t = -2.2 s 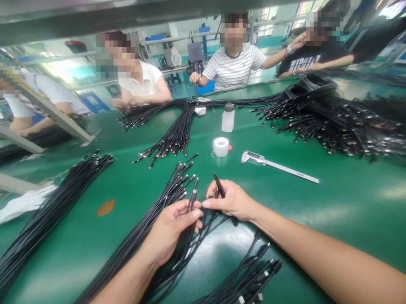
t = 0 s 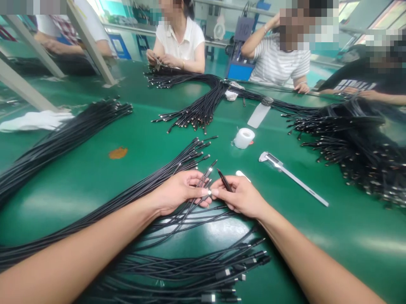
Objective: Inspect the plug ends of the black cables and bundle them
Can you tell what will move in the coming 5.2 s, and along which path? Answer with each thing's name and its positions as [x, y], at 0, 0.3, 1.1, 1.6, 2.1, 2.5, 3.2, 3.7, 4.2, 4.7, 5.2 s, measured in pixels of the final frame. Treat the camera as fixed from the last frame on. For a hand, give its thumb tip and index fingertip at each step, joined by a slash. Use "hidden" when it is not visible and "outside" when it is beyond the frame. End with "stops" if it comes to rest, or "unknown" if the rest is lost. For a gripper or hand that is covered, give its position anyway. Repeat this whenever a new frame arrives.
left hand: [214, 193]/[211, 186] [214, 192]/[210, 186] [214, 193]/[211, 186] [215, 196]/[211, 187] [217, 209]/[212, 188] [218, 205]/[210, 186] [216, 204]/[211, 186] [214, 192]/[209, 184] [215, 196]/[206, 191] [216, 189]/[207, 188] [218, 190]/[208, 189]
right hand: [210, 191]/[211, 192] [210, 192]/[210, 195] [210, 192]/[211, 197] [214, 190]/[214, 192] [218, 183]/[217, 185] [213, 194]/[214, 190] [217, 197]/[218, 192] [215, 190]/[221, 189] [215, 188]/[220, 186] [216, 186]/[220, 184] [218, 184]/[219, 183]

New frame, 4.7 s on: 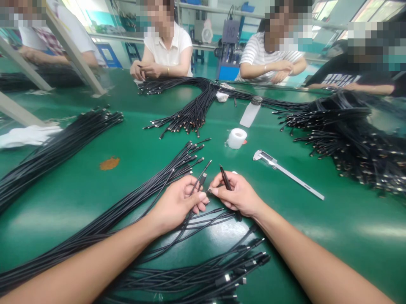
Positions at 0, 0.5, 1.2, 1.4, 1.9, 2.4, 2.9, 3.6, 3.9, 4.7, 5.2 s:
black tweezers: [228, 186] [228, 185] [229, 184] [229, 185] [228, 186] [220, 206] [225, 207] [231, 200] [228, 201] [230, 199] [226, 205]
black cable with metal plugs: [192, 203] [192, 202] [189, 198] [183, 196] [180, 193] [177, 190] [183, 196] [178, 206] [178, 207] [182, 204] [181, 205]
small bunch of black cables: [200, 221] [200, 221] [200, 221] [200, 221] [200, 221] [195, 228] [202, 254] stops
left hand: [211, 193]/[202, 192] [212, 195]/[203, 193] [206, 190]/[201, 190] [200, 183]/[196, 184] [192, 186]/[188, 182] [192, 182]/[188, 181] [196, 194]/[192, 188] [201, 191]/[185, 190] [201, 199]/[183, 193] [200, 194]/[190, 195] [191, 180]/[192, 178]
right hand: [210, 190]/[215, 188] [212, 188]/[214, 187] [213, 184]/[215, 185] [213, 182]/[215, 184] [211, 185]/[213, 184] [213, 220]/[207, 221] [217, 223]/[210, 228] [212, 194]/[210, 200] [210, 195]/[208, 202] [213, 192]/[207, 193] [207, 204]/[200, 205]

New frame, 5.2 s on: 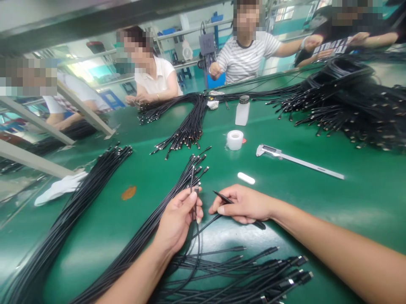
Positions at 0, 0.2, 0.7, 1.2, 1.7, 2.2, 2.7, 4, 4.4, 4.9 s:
black tweezers: [237, 209] [234, 222] [232, 199] stops
black cable with metal plugs: [195, 217] [198, 217] [200, 219] [202, 221] stops
left hand: [198, 193]/[201, 189] [200, 195]/[202, 191] [208, 201]/[205, 194] [209, 203]/[208, 196] stops
right hand: [217, 212]/[213, 214] [227, 241]/[223, 246] [215, 200]/[211, 210] [214, 205]/[208, 214] [214, 206]/[206, 211] [214, 206]/[206, 212] [215, 205]/[205, 210] [215, 205]/[210, 214] [215, 205]/[211, 215] [215, 205]/[209, 211]

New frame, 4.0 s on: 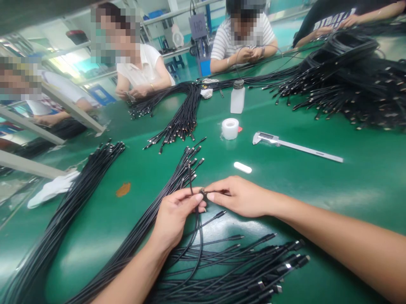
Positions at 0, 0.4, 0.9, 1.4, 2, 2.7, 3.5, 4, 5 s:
left hand: [204, 196]/[204, 190] [204, 196]/[203, 190] [204, 196]/[204, 190] [204, 196]/[202, 191] [205, 195]/[205, 191] [206, 197]/[204, 192] [205, 197]/[197, 193] [203, 197]/[195, 194] [204, 201]/[199, 198]
right hand: [209, 197]/[205, 206] [209, 197]/[206, 208] [209, 197]/[204, 203] [209, 187]/[209, 193] [209, 196]/[206, 205] [210, 189]/[208, 195] [211, 184]/[203, 186] [208, 193]/[201, 199] [205, 202]/[203, 212]

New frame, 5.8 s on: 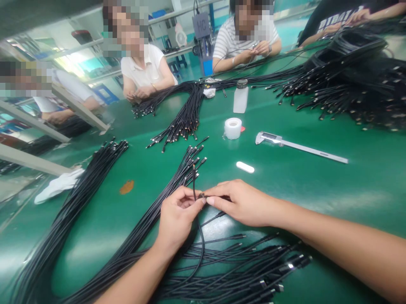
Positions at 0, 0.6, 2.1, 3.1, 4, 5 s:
black tweezers: [226, 198] [227, 198] [227, 197] [227, 196] [227, 190] [235, 191]
black cable with metal plugs: [199, 221] [199, 221] [199, 222] [200, 222] [200, 223] [215, 216]
left hand: [208, 200]/[202, 197] [208, 198]/[202, 197] [208, 200]/[204, 196] [209, 200]/[204, 197] [209, 198]/[204, 196] [229, 223]/[223, 216]
right hand: [208, 201]/[203, 209] [210, 200]/[202, 207] [210, 199]/[208, 209] [209, 200]/[207, 209] [210, 192]/[210, 202] [209, 187]/[216, 182]

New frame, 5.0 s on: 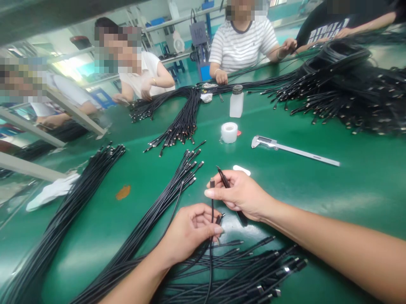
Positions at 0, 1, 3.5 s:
black tweezers: [232, 195] [238, 182] [220, 186]
black cable with metal plugs: [212, 221] [224, 229] hidden
left hand: [226, 228]/[220, 220] [226, 238]/[228, 232] [166, 189]/[167, 194]
right hand: [206, 192]/[213, 187] [218, 166]/[216, 168] [205, 185]/[206, 179]

